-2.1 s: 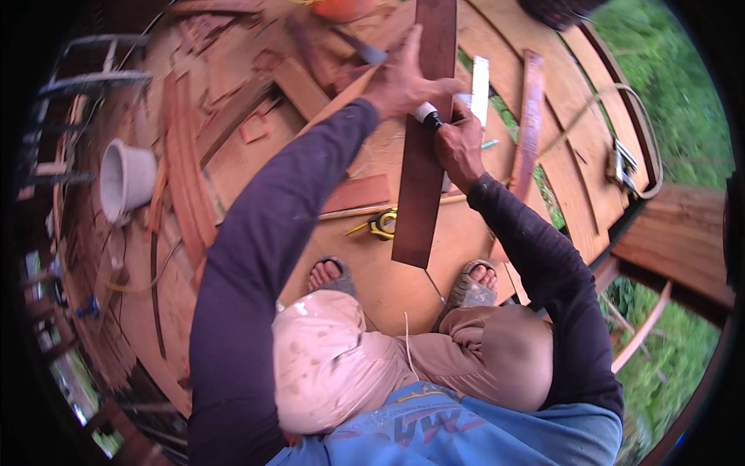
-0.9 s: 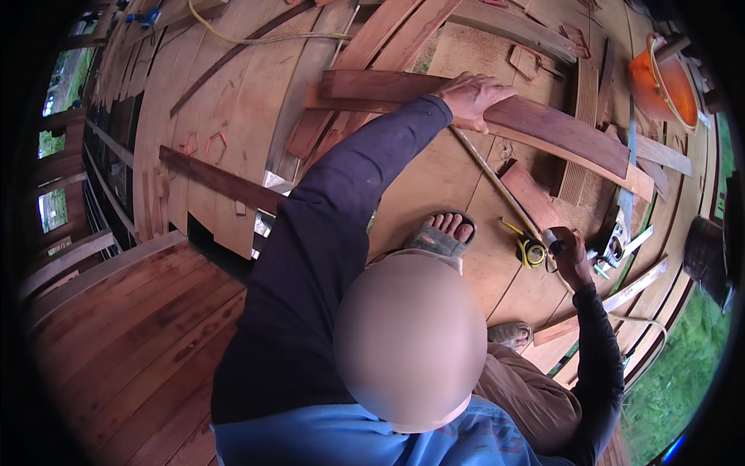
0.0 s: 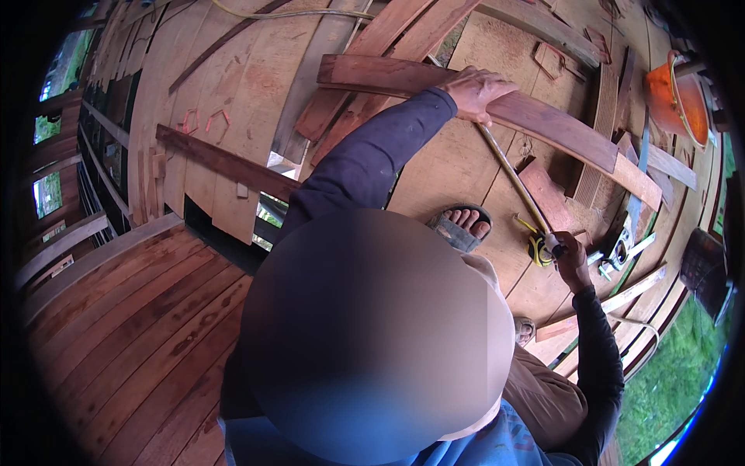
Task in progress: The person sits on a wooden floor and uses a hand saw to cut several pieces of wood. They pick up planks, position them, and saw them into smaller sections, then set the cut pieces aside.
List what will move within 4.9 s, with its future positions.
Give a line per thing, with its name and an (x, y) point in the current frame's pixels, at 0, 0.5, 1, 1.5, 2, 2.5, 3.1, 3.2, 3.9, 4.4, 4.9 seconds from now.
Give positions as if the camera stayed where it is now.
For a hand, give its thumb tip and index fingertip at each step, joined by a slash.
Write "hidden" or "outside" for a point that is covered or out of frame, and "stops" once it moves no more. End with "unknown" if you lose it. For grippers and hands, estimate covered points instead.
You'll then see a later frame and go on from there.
long dark reddish plank with a pale end: (503, 105) (502, 105) (527, 114) (521, 114) (515, 111) (523, 113) (550, 127) (549, 127) (562, 134) (576, 138) (576, 139)
green pencil: (603, 273) (603, 273) (603, 273) (603, 273) (603, 273) (603, 273) (603, 273) (603, 273) (607, 288) (636, 263) (641, 205)
left hand: (490, 120)/(516, 87) (490, 122)/(509, 87) (512, 127)/(517, 92) (508, 127)/(507, 99) (517, 131)/(511, 104) (521, 130)/(518, 103) (561, 122)/(536, 102) (571, 122)/(542, 108) (578, 135)/(552, 113) (573, 159)/(581, 126) (573, 161)/(579, 128)
right hand: (553, 246)/(553, 238) (551, 244)/(552, 236) (549, 245)/(551, 237) (550, 246)/(548, 236) (555, 246)/(554, 238) (554, 249)/(554, 241) (598, 265)/(598, 265) (599, 276)/(601, 275) (598, 289)/(600, 296) (624, 257)/(625, 253) (636, 205)/(633, 199)

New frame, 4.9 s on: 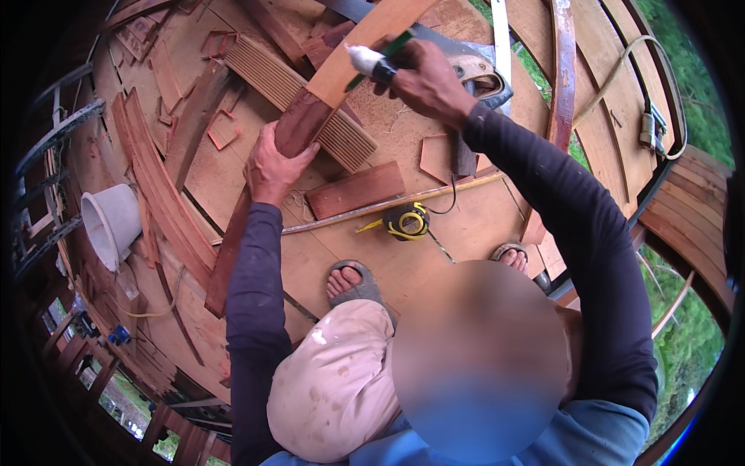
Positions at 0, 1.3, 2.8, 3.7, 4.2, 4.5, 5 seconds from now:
long dark reddish plank with a pale end: (291, 134) (286, 136) (266, 170) (269, 162) (241, 127) (252, 116) (256, 114)
hand saw: (421, 34) (421, 34) (421, 34) (397, 37) (459, 55) (467, 39) (391, 63)
green pencil: (382, 56) (337, 73) (474, 173) stops
left hand: (316, 145)/(282, 123) (312, 145)/(278, 126) (296, 119)/(280, 126) (282, 118)/(278, 142) (239, 100)/(235, 120) (255, 87)/(242, 108) (262, 87)/(252, 110)
right hand: (375, 71)/(373, 69) (337, 90)/(344, 82) (476, 155)/(481, 150) (440, 93)/(446, 59) (512, 116)/(516, 99) (531, 129)/(533, 108) (468, 135)/(464, 98)

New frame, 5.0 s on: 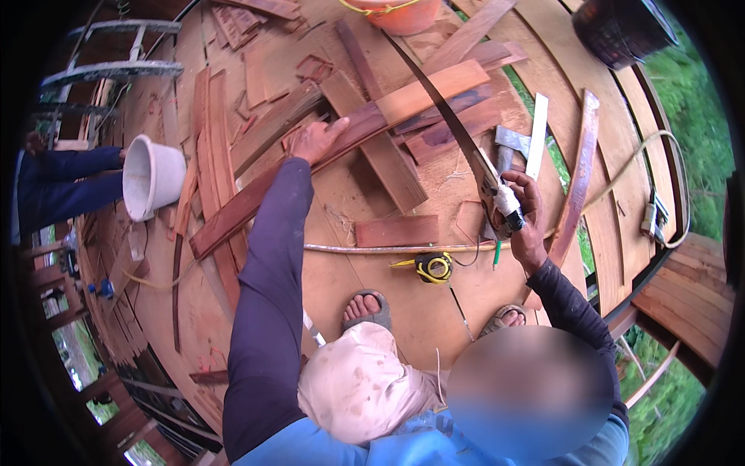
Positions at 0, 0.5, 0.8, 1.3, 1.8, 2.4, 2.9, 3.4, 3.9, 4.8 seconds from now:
long dark reddish plank with a pale end: (331, 142) (320, 150) (326, 151) (314, 154) (301, 165) (302, 163) (336, 140) stops
hand saw: (464, 137) (435, 129) (430, 116) (416, 124) (409, 123) (413, 132) (427, 117) (417, 115) (392, 120) (393, 130)
left hand: (346, 121)/(326, 137) (359, 111)/(347, 122) (363, 109)/(347, 126) (340, 149)/(314, 129) (287, 198)/(264, 172) (290, 176)/(275, 164) (333, 124)/(321, 138) (330, 129)/(317, 141) (335, 130)/(320, 144) (338, 126)/(322, 136)
right hand: (502, 202)/(504, 175) (496, 193)/(495, 166) (493, 169)/(490, 145) (471, 172)/(470, 151) (461, 171)/(463, 149) (455, 187)/(453, 154) (466, 183)/(473, 155) (442, 198)/(458, 154) (424, 210)/(432, 173) (435, 214)/(435, 177)

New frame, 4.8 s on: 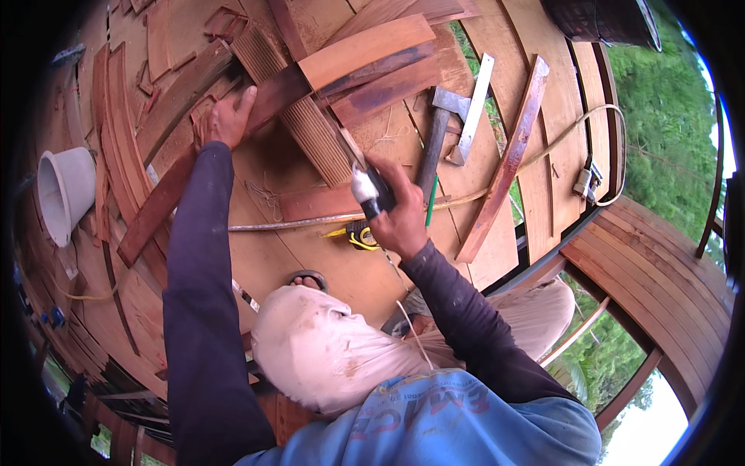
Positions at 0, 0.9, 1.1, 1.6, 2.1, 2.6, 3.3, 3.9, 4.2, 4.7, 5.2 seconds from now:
hand saw: (322, 105) (341, 141) (345, 148) (343, 147) (345, 151) (347, 148) (314, 85) (327, 116) (319, 97) (314, 87) (320, 92)
right hand: (371, 195)/(370, 156) (392, 233)/(399, 204) (395, 241)/(405, 211) (391, 236)/(402, 208) (396, 241)/(408, 212) (392, 238)/(401, 209) (352, 145)/(355, 118) (367, 193)/(373, 167) (364, 167)/(368, 141) (354, 156)/(361, 132) (355, 152)/(362, 128)

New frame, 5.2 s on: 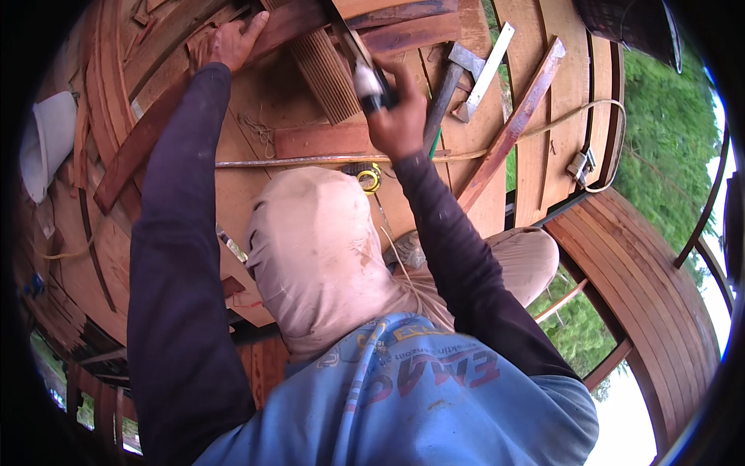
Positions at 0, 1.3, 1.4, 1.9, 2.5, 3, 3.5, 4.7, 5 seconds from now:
hand saw: (338, 23) (350, 67) (329, 2) (331, 12) (344, 52) (345, 59) (343, 58) (357, 79) (357, 90)
right hand: (367, 89)/(376, 66) (384, 144)/(396, 119) (363, 85)/(372, 62) (364, 88)/(372, 62) (376, 128)/(389, 103) (378, 135)/(391, 112) (380, 135)/(392, 110) (388, 152)/(401, 127) (388, 160)/(399, 134)

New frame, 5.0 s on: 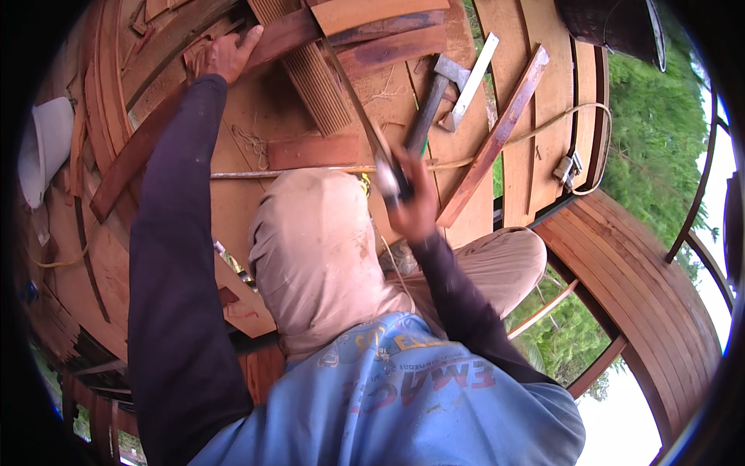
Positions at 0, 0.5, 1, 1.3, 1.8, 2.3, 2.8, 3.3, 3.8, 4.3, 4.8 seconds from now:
hand saw: (353, 103) (355, 102) (361, 111) (324, 16) (326, 18) (325, 20) (323, 20) (327, 21) (326, 25) (324, 29) (332, 33)
right hand: (381, 169)/(392, 145) (379, 166)/(389, 142) (385, 176)/(397, 154) (359, 87)/(364, 59) (354, 83)/(362, 59) (352, 86)/(364, 58) (352, 80)/(361, 58) (352, 83)/(363, 60) (355, 92)/(367, 68) (359, 103)/(369, 77) (366, 107)/(375, 83)

